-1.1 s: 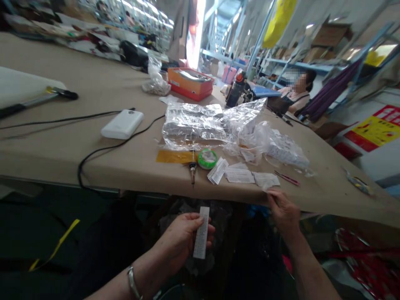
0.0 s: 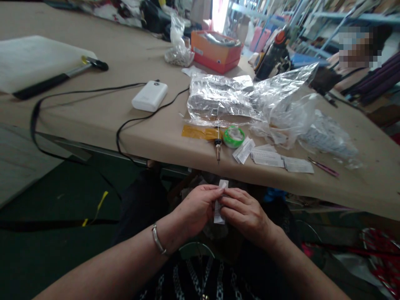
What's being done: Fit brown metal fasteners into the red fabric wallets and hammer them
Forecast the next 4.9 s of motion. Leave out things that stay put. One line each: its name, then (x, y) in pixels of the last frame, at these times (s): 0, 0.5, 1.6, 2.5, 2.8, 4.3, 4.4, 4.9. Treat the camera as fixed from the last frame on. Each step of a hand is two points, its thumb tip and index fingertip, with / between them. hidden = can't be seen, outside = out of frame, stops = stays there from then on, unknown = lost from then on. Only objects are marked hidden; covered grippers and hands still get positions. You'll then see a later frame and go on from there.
white printed label stack: (220, 203) (218, 204) (217, 221) (213, 212) (211, 210) (202, 205) (203, 194) (208, 196)
left hand: (229, 193)/(229, 194) (226, 192)/(228, 194) (234, 211)/(228, 224) (227, 203)/(227, 212) (227, 203)/(225, 212) (213, 205)/(212, 212) (217, 203)/(213, 210) (218, 200)/(214, 216)
right hand: (226, 214)/(221, 215) (231, 206)/(229, 197) (225, 213)/(218, 208) (222, 201)/(216, 187) (223, 201)/(216, 187) unknown

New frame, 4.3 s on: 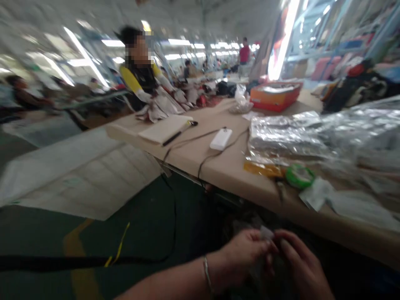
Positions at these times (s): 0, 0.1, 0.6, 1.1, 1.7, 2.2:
white printed label stack: (265, 242) (267, 230) (272, 235) (282, 217) (281, 207) (282, 205)
left hand: (280, 246)/(277, 255) (284, 245)/(278, 254) (285, 242)/(280, 261) (281, 219)/(283, 223) (278, 207)/(280, 213) (278, 204)/(280, 211)

